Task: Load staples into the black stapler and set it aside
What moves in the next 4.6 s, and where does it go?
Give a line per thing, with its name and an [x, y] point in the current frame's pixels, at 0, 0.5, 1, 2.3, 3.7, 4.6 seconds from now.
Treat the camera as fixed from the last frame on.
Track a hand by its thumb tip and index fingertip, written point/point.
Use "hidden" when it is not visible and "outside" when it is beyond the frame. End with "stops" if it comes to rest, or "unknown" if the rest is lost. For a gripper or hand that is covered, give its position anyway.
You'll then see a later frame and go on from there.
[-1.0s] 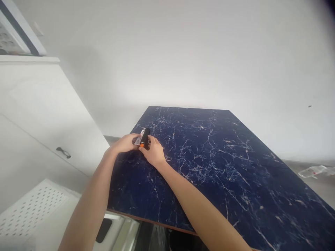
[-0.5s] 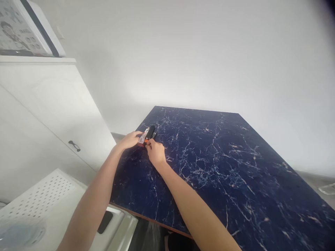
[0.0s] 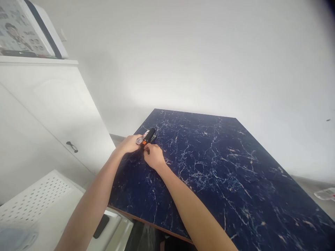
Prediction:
black stapler with orange button: [149, 137] [147, 137] [150, 136] [154, 138] [157, 140] [158, 140]
left hand: [139, 146]/[144, 141] [140, 137]/[140, 131] [144, 134]/[143, 134] [147, 143]/[148, 136] [152, 146]/[152, 133] [143, 139]/[145, 133]
right hand: [148, 152]/[144, 149] [148, 151]/[144, 150] [149, 149]/[145, 148] [167, 141]/[165, 133] [172, 143]/[169, 138] [168, 144]/[164, 140]

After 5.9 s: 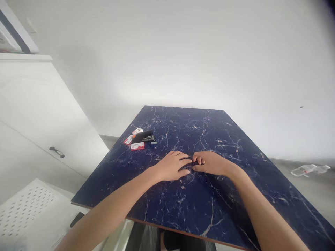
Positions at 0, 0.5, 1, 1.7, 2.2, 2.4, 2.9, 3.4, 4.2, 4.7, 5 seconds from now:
black stapler with orange button: [143, 137] [143, 137] [143, 137] [150, 137] [182, 154] [182, 154] [176, 153] [178, 153] stops
small white printed box: [138, 131] [138, 131] [138, 131] [147, 131] [175, 145] stops
red and white staple box: [138, 146] [138, 146] [138, 146] [143, 147] [168, 166] stops
silver strip of staples: [153, 143] [153, 143] [153, 143] [153, 143] [176, 164] [176, 164] [176, 164] [204, 139] [199, 146] [194, 148] [190, 153]
left hand: [190, 172]/[195, 163] [186, 171]/[188, 153] [161, 137]/[162, 134] [149, 140]/[148, 134] [176, 159]/[176, 151] [176, 160]/[177, 144] [174, 157]/[171, 151] [174, 157]/[173, 149] [175, 157]/[175, 145] stops
right hand: [195, 166]/[192, 163] [183, 178]/[183, 148] [183, 165]/[182, 152] [184, 163]/[182, 152] [185, 161]/[187, 158] [186, 161]/[189, 160] [183, 166]/[180, 165] [206, 139]/[204, 147] [197, 147]/[204, 150] [196, 149]/[194, 146] [193, 155]/[191, 152]

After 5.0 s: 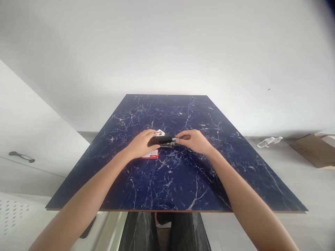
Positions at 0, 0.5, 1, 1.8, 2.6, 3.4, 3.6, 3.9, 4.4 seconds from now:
black stapler with orange button: [161, 141] [161, 141] [162, 141] [154, 142] [159, 143] stops
left hand: [160, 146]/[160, 134] [160, 145]/[159, 134] [160, 146]/[160, 134] [152, 146]/[152, 141] [158, 147]/[157, 142] [158, 147]/[158, 141] [158, 147]/[158, 141] stops
right hand: [177, 141]/[176, 139] [178, 143]/[176, 142] [178, 142]/[176, 141] [175, 143]/[175, 143] [178, 146]/[181, 145] [176, 146]/[176, 146] stops

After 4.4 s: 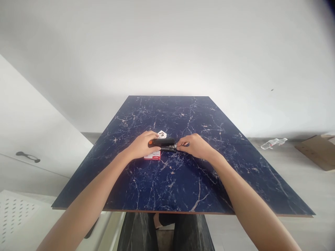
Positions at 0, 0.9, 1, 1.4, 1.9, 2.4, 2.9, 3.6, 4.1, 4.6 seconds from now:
black stapler with orange button: [162, 143] [162, 143] [161, 144] [163, 143] [165, 142] [178, 143] stops
red and white staple box: [153, 155] [153, 155] [153, 155] [153, 155] [153, 155] [161, 150] [170, 159] stops
red and white staple box: hidden hidden hidden hidden hidden [143, 140] [145, 143] [169, 154] stops
left hand: [160, 148]/[161, 139] [158, 148]/[156, 143] [158, 149]/[156, 145] [157, 149]/[155, 145] [164, 149]/[158, 147] [167, 158]/[168, 144] [144, 149]/[152, 140] [170, 164]/[174, 148] [171, 164]/[175, 143] [172, 163]/[175, 139]
right hand: [179, 147]/[177, 148] [185, 149]/[184, 148] [180, 153]/[176, 151] [188, 146]/[186, 147] [176, 150]/[176, 147] [174, 141]/[181, 139] [175, 140]/[181, 143] stops

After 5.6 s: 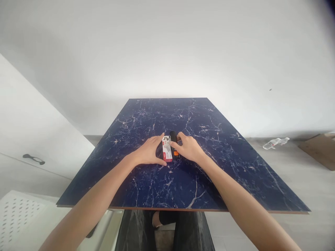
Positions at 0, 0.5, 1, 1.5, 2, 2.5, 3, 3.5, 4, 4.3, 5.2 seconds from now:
black stapler with orange button: [174, 144] [200, 130] [230, 126] [231, 125] [231, 128] [230, 128] [233, 131] [233, 131] [233, 131] [233, 131] [228, 127]
small white printed box: [166, 140] [194, 131] [221, 126] [220, 125] [220, 127] [217, 127] stops
red and white staple box: [168, 160] [198, 146] [226, 139] [226, 140] [225, 141] [222, 141] stops
red and white staple box: [167, 153] [195, 140] [223, 134] [224, 134] [223, 135] stops
left hand: [167, 164]/[166, 134] [197, 149]/[193, 123] [226, 145]/[221, 121] [224, 142]/[220, 130] [225, 143]/[221, 128] [220, 136]/[218, 128] [173, 149]/[178, 145] [174, 151]/[179, 145] [174, 152]/[178, 145] [174, 152]/[178, 145] [169, 149]/[172, 144]
right hand: [172, 142]/[177, 142] [200, 133]/[203, 131] [229, 128]/[230, 128] [231, 124]/[231, 123] [230, 124]/[229, 125] [236, 123]/[235, 121] [176, 145]/[170, 137] [173, 148]/[168, 140] [175, 147]/[170, 143] [175, 147]/[172, 144] [226, 131]/[227, 130]

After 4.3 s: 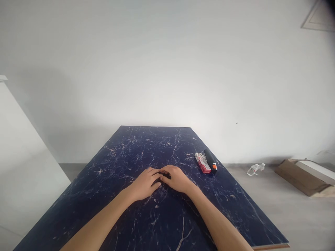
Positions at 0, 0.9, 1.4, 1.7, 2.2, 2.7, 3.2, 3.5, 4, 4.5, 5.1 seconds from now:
black stapler with orange button: [210, 160] [208, 156] [171, 158] [140, 160] [122, 165] [124, 164] [124, 164] [128, 164] [132, 160] [128, 161] [126, 161]
small white printed box: [199, 156] [199, 156] [164, 159] [135, 160] [120, 159] [122, 158] [122, 157] [122, 157] [122, 157] [122, 157] [116, 157]
red and white staple box: [205, 170] [204, 170] [167, 175] [130, 179] hidden hidden hidden hidden hidden hidden hidden
red and white staple box: [204, 165] [204, 166] [168, 170] [132, 173] [115, 170] [115, 170] [117, 170] hidden hidden hidden [114, 169]
left hand: [161, 183]/[165, 175] [157, 180]/[160, 174] [149, 183]/[151, 166] [133, 180]/[136, 165] [118, 177]/[121, 163] [119, 174]/[122, 164] [124, 175]/[125, 165] [122, 169]/[129, 160] [122, 167]/[131, 161] [127, 166]/[127, 159] [118, 175]/[121, 159]
right hand: [163, 177]/[159, 174] [208, 160]/[209, 159] [171, 163]/[172, 161] [137, 165]/[141, 159] [131, 154]/[129, 153] [131, 158]/[127, 158] [134, 160]/[131, 153] [139, 155]/[136, 151] [137, 153]/[135, 153] [136, 162]/[133, 164] [130, 164]/[131, 164]

